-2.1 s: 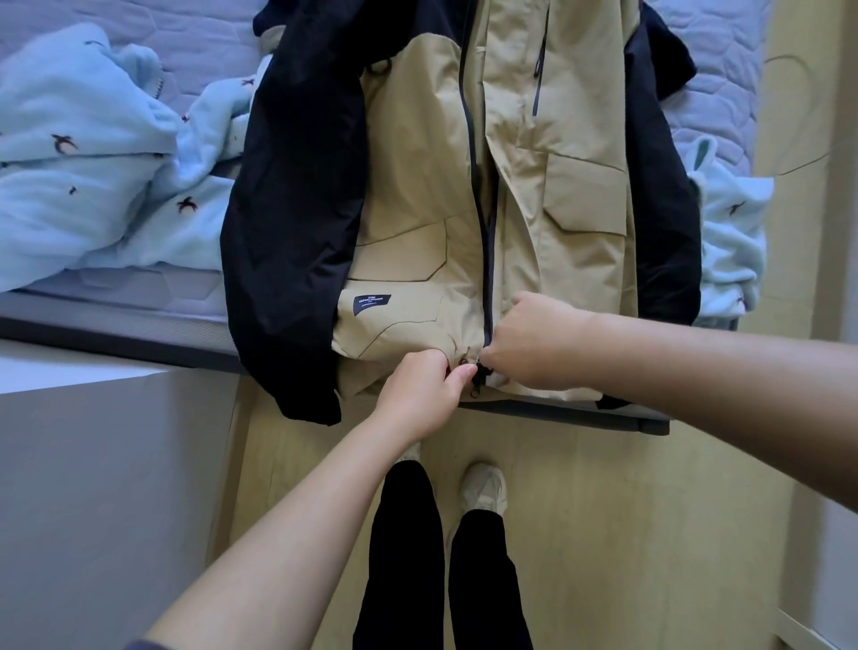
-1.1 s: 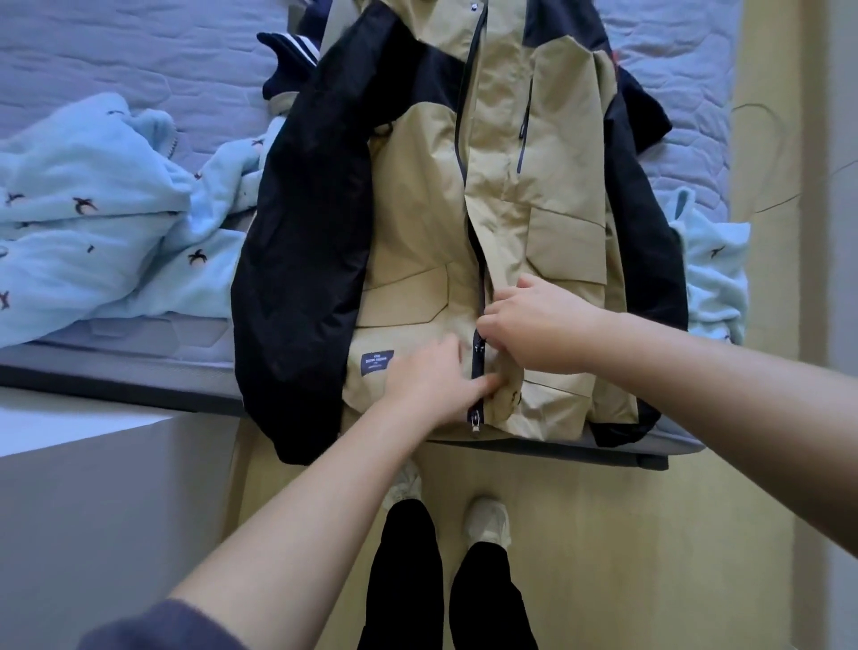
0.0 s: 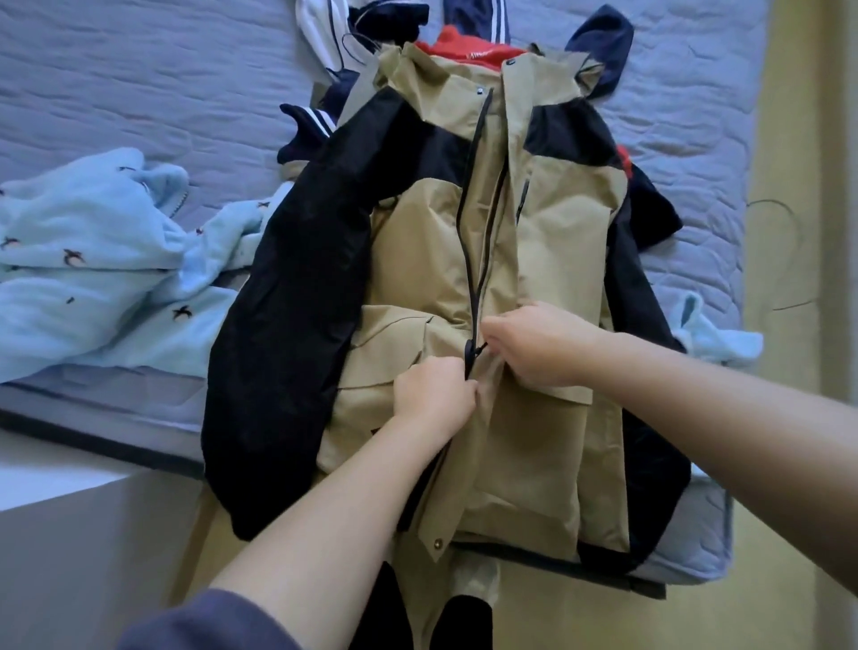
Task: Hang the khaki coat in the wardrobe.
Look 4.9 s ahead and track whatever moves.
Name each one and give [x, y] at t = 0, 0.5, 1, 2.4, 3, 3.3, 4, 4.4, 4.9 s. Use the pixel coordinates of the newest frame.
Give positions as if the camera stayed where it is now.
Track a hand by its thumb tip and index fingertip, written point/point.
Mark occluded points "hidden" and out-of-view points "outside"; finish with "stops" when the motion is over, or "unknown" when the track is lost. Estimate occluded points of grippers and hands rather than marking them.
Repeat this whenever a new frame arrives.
khaki coat with black sleeves: [463, 302] [454, 313] [453, 321] [477, 300] [472, 303] [450, 317] hidden hidden hidden
left hand: [472, 371]/[454, 378] [472, 417]/[446, 433] [465, 423]/[441, 438] [463, 172]/[447, 176] [461, 174]/[466, 176] [400, 184]/[417, 174] unknown
right hand: [496, 343]/[503, 349] [509, 336]/[509, 309] [467, 393]/[468, 388] [518, 211]/[515, 227] [505, 185]/[529, 187] [513, 190]/[508, 189] unknown

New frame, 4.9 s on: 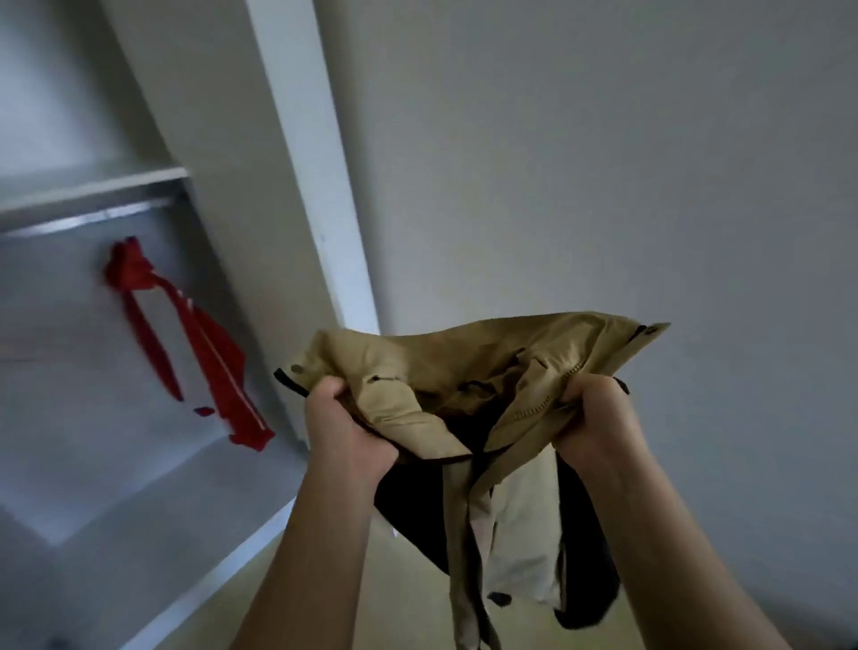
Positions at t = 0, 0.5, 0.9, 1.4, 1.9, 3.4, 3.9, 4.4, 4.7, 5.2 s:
khaki coat with black sleeves: [483, 442] [158, 465] [80, 428] outside outside outside [35, 411] [99, 421] [110, 412] [57, 391]
white wire hanger: hidden [42, 317] [42, 317] [8, 297] [11, 302] [30, 303] [93, 309] [135, 312] [84, 252] [76, 319]
left hand: [355, 373]/[378, 350] [33, 408]/[60, 377] outside outside outside outside outside outside/[2, 354] [10, 329]/[33, 331] outside
right hand: [558, 406]/[540, 367] [239, 396]/[233, 374] [137, 366]/[143, 368] [46, 326]/[54, 318] outside [31, 295]/[37, 302] [109, 311]/[106, 317] [129, 276]/[119, 288] [117, 227]/[101, 244] [118, 313]/[117, 330]

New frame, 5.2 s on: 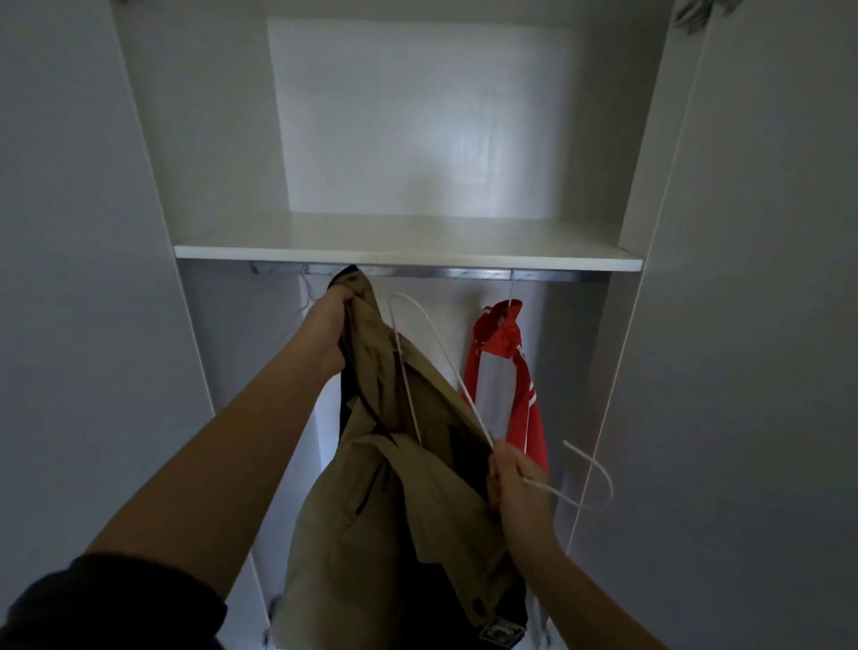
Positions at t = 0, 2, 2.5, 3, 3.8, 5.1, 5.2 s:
khaki coat with black sleeves: [395, 503] [440, 408] [438, 369] [445, 391] [462, 405] [461, 417] [458, 419]
white wire hanger: [456, 429] [462, 358] [459, 307] [464, 324] stops
right hand: [498, 446]/[487, 476] [458, 333]/[457, 343] [457, 280]/[450, 295] [457, 309]/[463, 310] [467, 412]/[463, 415] [433, 416]/[437, 421] [424, 415]/[430, 419]

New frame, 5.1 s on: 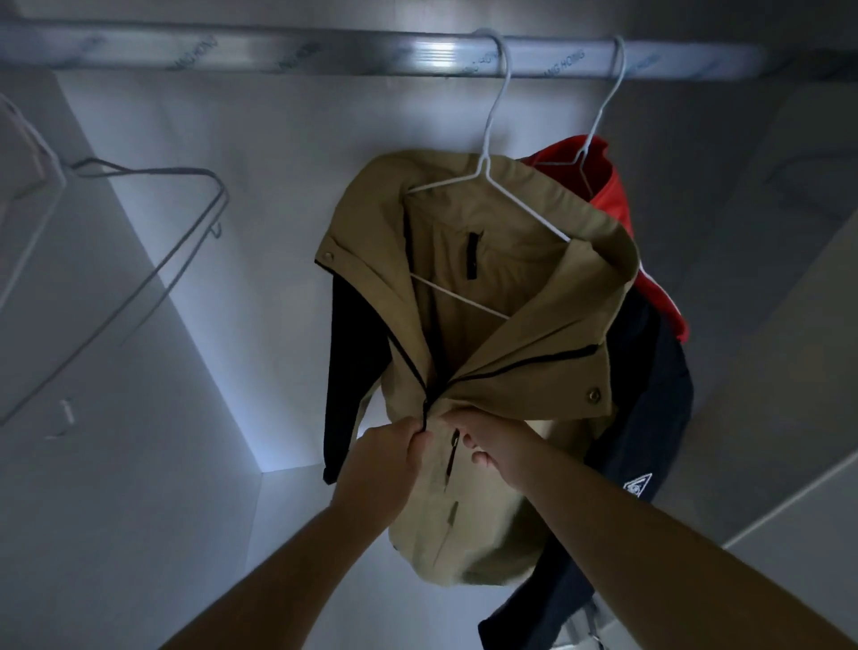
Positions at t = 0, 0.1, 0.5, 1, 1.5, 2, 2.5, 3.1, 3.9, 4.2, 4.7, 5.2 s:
khaki coat with black sleeves: [489, 402] [485, 406] [478, 402] [492, 405] [480, 379] [486, 375] [502, 358] [483, 381] [491, 370] stops
white wire hanger: [483, 194] [483, 194] [483, 194] [483, 194] [483, 194] [483, 194] [477, 176] [471, 170] [501, 142] stops
red and white track jacket: [603, 194] [603, 194] [603, 194] [603, 194] [603, 194] [603, 194] [603, 194] [603, 194] [617, 336] [619, 332] [635, 348] [648, 362]
left hand: [419, 422]/[418, 447] [408, 428]/[412, 448] [404, 462]/[390, 455] [427, 414]/[426, 431] [441, 407]/[426, 420] [441, 311]/[434, 315] [470, 248]/[458, 261] [486, 197]/[473, 186] [594, 168]/[577, 151] [598, 164]/[599, 164] [614, 163]/[613, 161] [615, 145]/[599, 163]
right hand: [440, 418]/[449, 426] [421, 420]/[433, 425] [408, 422]/[412, 428] [447, 336]/[440, 338] [464, 186]/[454, 188] [550, 243]/[546, 235] [591, 294]/[573, 279] [504, 369]/[507, 330] [629, 307]/[613, 318] [601, 321]/[587, 330] [683, 326]/[649, 346] [704, 368]/[699, 372]

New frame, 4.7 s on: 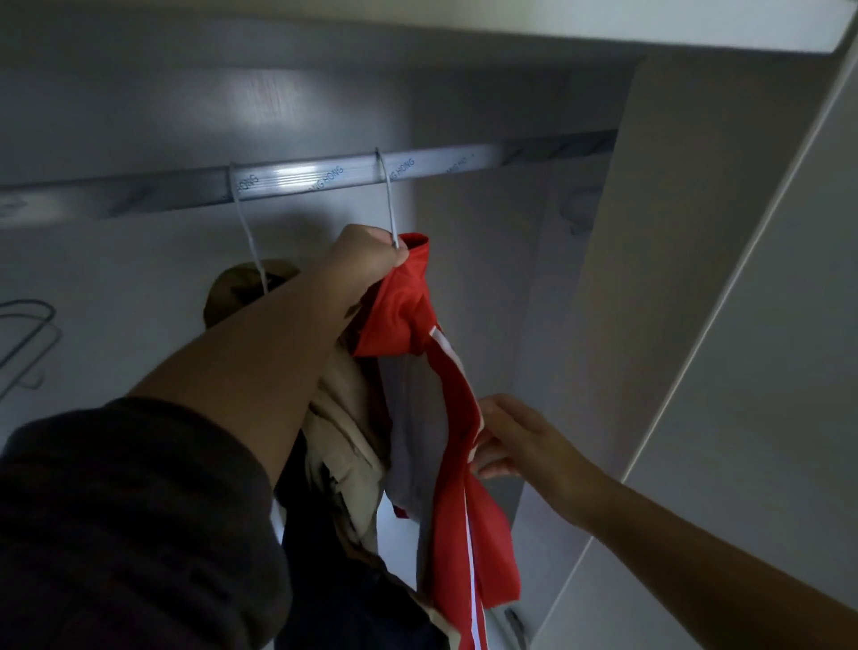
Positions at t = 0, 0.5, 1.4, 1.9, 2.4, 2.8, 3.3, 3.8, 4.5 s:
khaki coat with black sleeves: [335, 469] [335, 469] [335, 469] [335, 469] [311, 486] [305, 503] [278, 521] outside hidden
white wire hanger: [261, 275] [261, 275] [261, 275] [261, 275] [244, 283] [247, 291] [230, 283] outside hidden
red and white track jacket: [436, 442] [454, 451] [460, 457] [468, 448] [382, 472] stops
left hand: [407, 250]/[405, 248] [403, 234]/[397, 247] [387, 241]/[393, 246] [374, 240]/[373, 264] [258, 353]/[251, 356] [247, 399]/[227, 423] [230, 404]/[225, 406] [219, 626]/[224, 643] unknown
right hand: [479, 402]/[462, 421] [506, 433]/[503, 435] [524, 357]/[503, 346] [467, 325]/[488, 326] [308, 333]/[307, 298] [307, 304]/[319, 262] [289, 245]/[284, 259] [425, 481]/[401, 454] unknown

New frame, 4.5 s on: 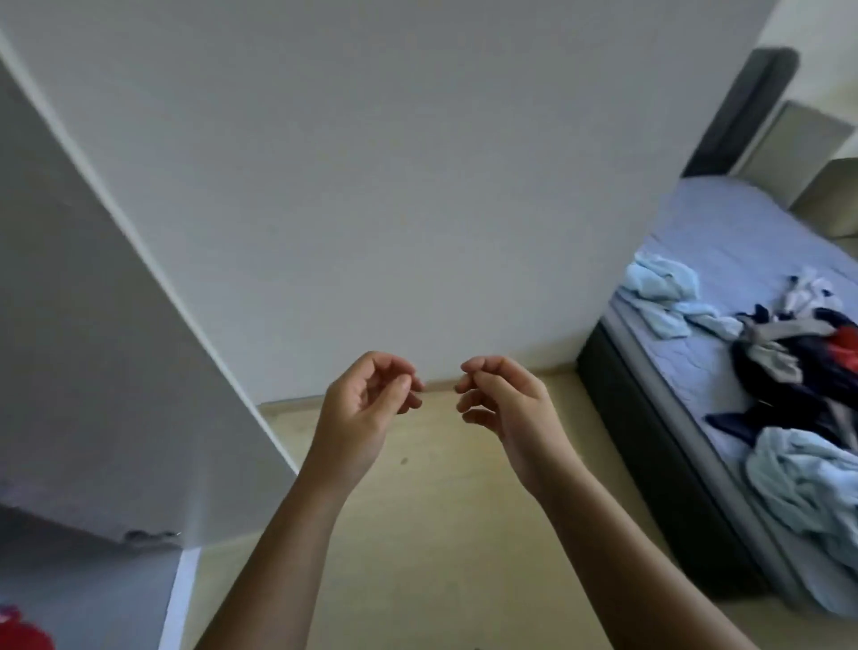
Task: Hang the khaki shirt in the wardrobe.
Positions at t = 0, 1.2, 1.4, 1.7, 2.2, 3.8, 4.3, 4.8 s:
khaki shirt: [778, 351] [778, 351] [778, 351] [778, 351] [780, 362] [834, 329] outside outside
left hand: [401, 381]/[412, 379] outside outside [832, 323]/[839, 324] [788, 376]/[791, 374] [852, 294]/[854, 301] outside outside
right hand: [475, 380]/[462, 374] outside outside outside [791, 395]/[800, 394] [821, 362]/outside unknown

